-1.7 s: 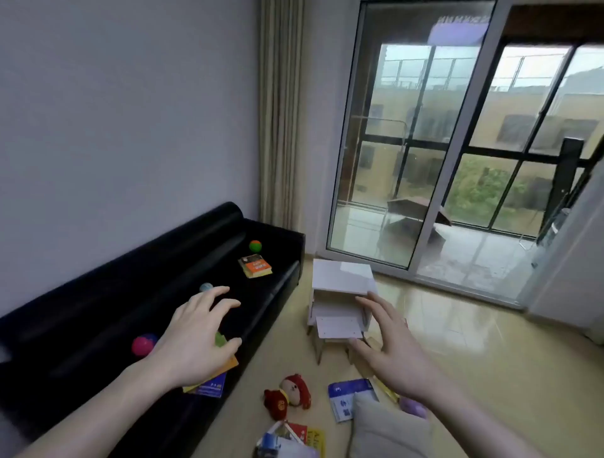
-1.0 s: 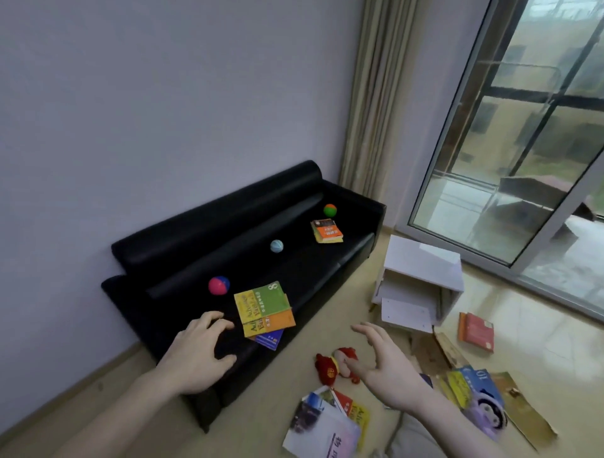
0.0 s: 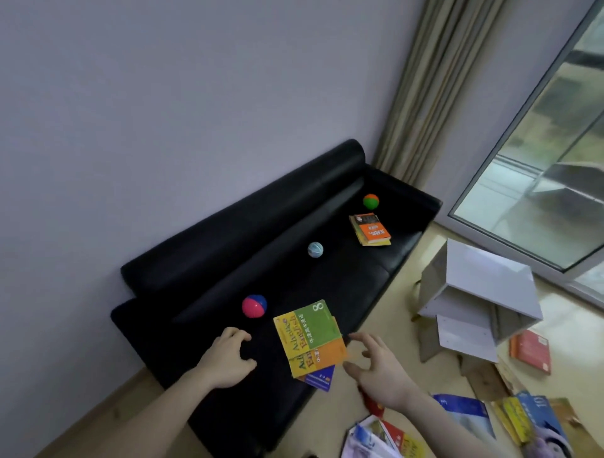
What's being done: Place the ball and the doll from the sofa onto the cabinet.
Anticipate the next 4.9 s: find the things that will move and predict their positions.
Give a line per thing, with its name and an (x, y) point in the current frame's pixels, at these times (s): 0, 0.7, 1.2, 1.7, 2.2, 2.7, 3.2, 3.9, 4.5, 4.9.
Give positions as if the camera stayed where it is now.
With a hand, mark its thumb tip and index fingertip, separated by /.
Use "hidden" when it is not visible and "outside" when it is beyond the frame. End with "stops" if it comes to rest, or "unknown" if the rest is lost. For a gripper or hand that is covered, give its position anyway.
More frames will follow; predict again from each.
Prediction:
pink and blue spiky ball: (254, 306) (254, 306) (257, 302) (257, 307) (318, 315) (366, 356) (358, 364) (363, 358) (394, 348) (445, 394)
red plush dog: (372, 403) (372, 403) (372, 403) (372, 403) (372, 403) (372, 403) (384, 396) (379, 396) (447, 393) outside
left hand: (256, 360)/(251, 336) (260, 291)/(253, 284) (265, 302)/(258, 286) (265, 309)/(260, 288) (333, 319)/(323, 295) (386, 356)/(368, 339) (376, 365)/(363, 348) (381, 357)/(369, 340) (419, 354)/(403, 325) (481, 424)/(467, 367)
right hand: (344, 361)/(348, 333) (335, 279)/(334, 269) (329, 298)/(331, 293) (339, 341)/(340, 337) (387, 361)/(389, 357) (410, 405)/(413, 404) (377, 392)/(385, 400) (383, 384)/(385, 395) (462, 395)/(469, 405) outside

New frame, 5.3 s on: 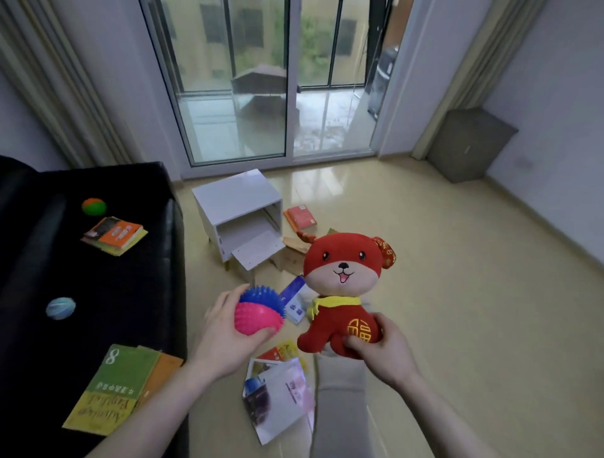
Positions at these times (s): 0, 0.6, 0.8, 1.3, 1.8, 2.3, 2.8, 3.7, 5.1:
pink and blue spiky ball: (259, 313) (521, 248) (580, 236) outside outside (561, 80) (530, 67) (521, 80) (489, 120)
red plush dog: (342, 295) (603, 262) outside outside outside outside (597, 66) (573, 69) (526, 78)
left hand: (278, 330)/(252, 281) (575, 275)/(531, 214) outside/(597, 200) outside outside (582, 82)/(570, 61) (546, 68)/(535, 53) (537, 74)/(523, 69) (499, 110)/(487, 110)
right hand: (347, 343)/(358, 328) outside outside outside outside outside (593, 76)/(601, 76) (572, 77)/(581, 76) (529, 86)/(534, 82)

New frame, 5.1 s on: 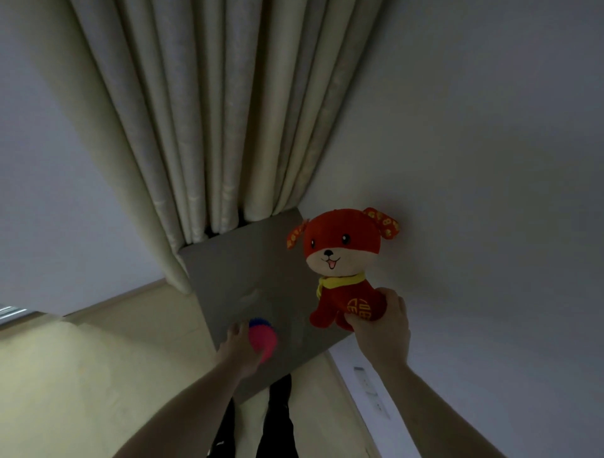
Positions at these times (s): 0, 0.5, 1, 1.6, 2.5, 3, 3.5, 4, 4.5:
red plush dog: (344, 269) (357, 268) (363, 301) (347, 285) (344, 296) (344, 296) (344, 296) (344, 296) hidden
left hand: (268, 350)/(247, 321) (259, 343)/(252, 319) (234, 308)/(229, 289) (232, 297)/(234, 281) (256, 297)/(250, 278) (213, 319)/(215, 292) (180, 384)/(179, 343) outside unknown
right hand: (349, 316)/(372, 295) (356, 317)/(382, 296) (350, 342)/(371, 339) (331, 318)/(354, 315) (308, 317)/(310, 312) (335, 341)/(336, 309) (320, 371)/(321, 331) outside unknown

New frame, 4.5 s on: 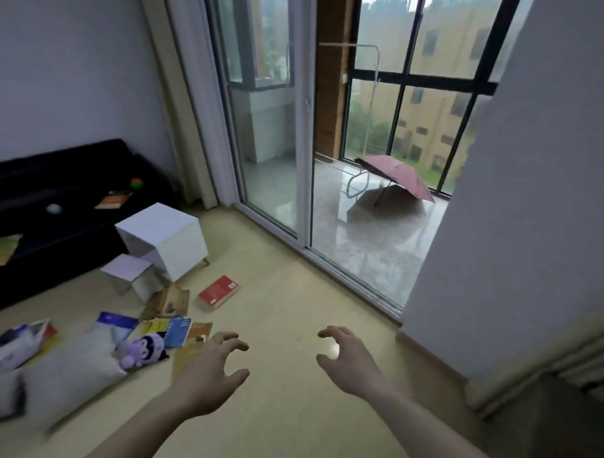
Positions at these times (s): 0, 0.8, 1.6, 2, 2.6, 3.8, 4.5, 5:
purple plush doll: (142, 351) (142, 351) (142, 351) (142, 351) (142, 351) (145, 348) (50, 303) (8, 252)
left hand: (251, 366)/(250, 346) outside outside outside outside/(2, 272) (75, 345)/(79, 344) outside outside
right hand: (320, 355)/(317, 335) (45, 319)/(54, 306) outside outside (44, 276)/(45, 274) (117, 345)/(126, 341) (26, 285)/(36, 285) outside

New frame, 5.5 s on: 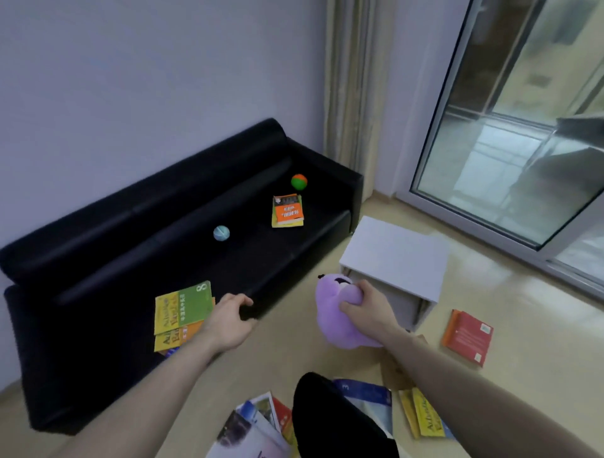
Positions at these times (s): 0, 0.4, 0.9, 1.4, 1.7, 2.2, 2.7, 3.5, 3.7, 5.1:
purple plush doll: (343, 312) (291, 226) (276, 182) (264, 183) (271, 197) (277, 205) (306, 186) (415, 248) (454, 263) hidden
light blue patterned ball: (221, 233) (221, 233) (221, 233) (219, 227) (221, 242) (237, 261) (288, 234) (398, 238) (429, 243) outside
left hand: (254, 321)/(249, 305) (217, 245)/(212, 235) (210, 209)/(206, 203) (216, 206)/(216, 206) (220, 220)/(218, 217) (241, 236)/(237, 232) (281, 204)/(283, 198) (386, 218)/(408, 195) (415, 226)/(445, 201) outside
right hand: (345, 303)/(348, 296) (292, 221)/(295, 218) (282, 181)/(284, 177) (267, 180)/(270, 179) (271, 195)/(274, 193) (276, 202)/(280, 199) (301, 186)/(307, 182) (402, 263)/(414, 261) (433, 280)/(448, 278) unknown

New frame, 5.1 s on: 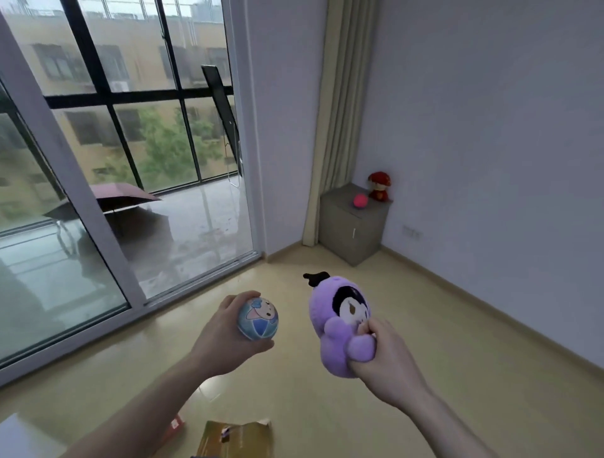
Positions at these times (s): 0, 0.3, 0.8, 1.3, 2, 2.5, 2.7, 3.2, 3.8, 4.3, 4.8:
purple plush doll: (341, 325) (378, 263) (388, 196) (406, 174) (396, 155) (397, 149) (395, 147) (391, 144) (389, 146) (388, 150) (376, 151)
light blue patterned ball: (258, 319) (303, 267) (337, 197) (359, 176) (351, 159) (358, 164) (358, 169) (359, 183) (367, 188) (371, 166) hidden
left hand: (274, 343)/(261, 293) (313, 289)/(300, 253) (344, 215)/(334, 192) (364, 191)/(355, 174) (356, 168)/(348, 160) (363, 166)/(354, 169) (363, 170)/(353, 174) (366, 180)/(355, 189) (362, 188)/(359, 190) (369, 160)/(368, 162) (374, 148)/(371, 150)
right hand: (358, 351)/(370, 348) (392, 283)/(402, 279) (395, 210)/(402, 208) (409, 185)/(416, 182) (398, 163)/(402, 159) (397, 157)/(401, 153) (396, 155)/(399, 151) (393, 152)/(396, 145) (390, 154)/(392, 146) (390, 157)/(390, 152) (384, 160)/(381, 154)

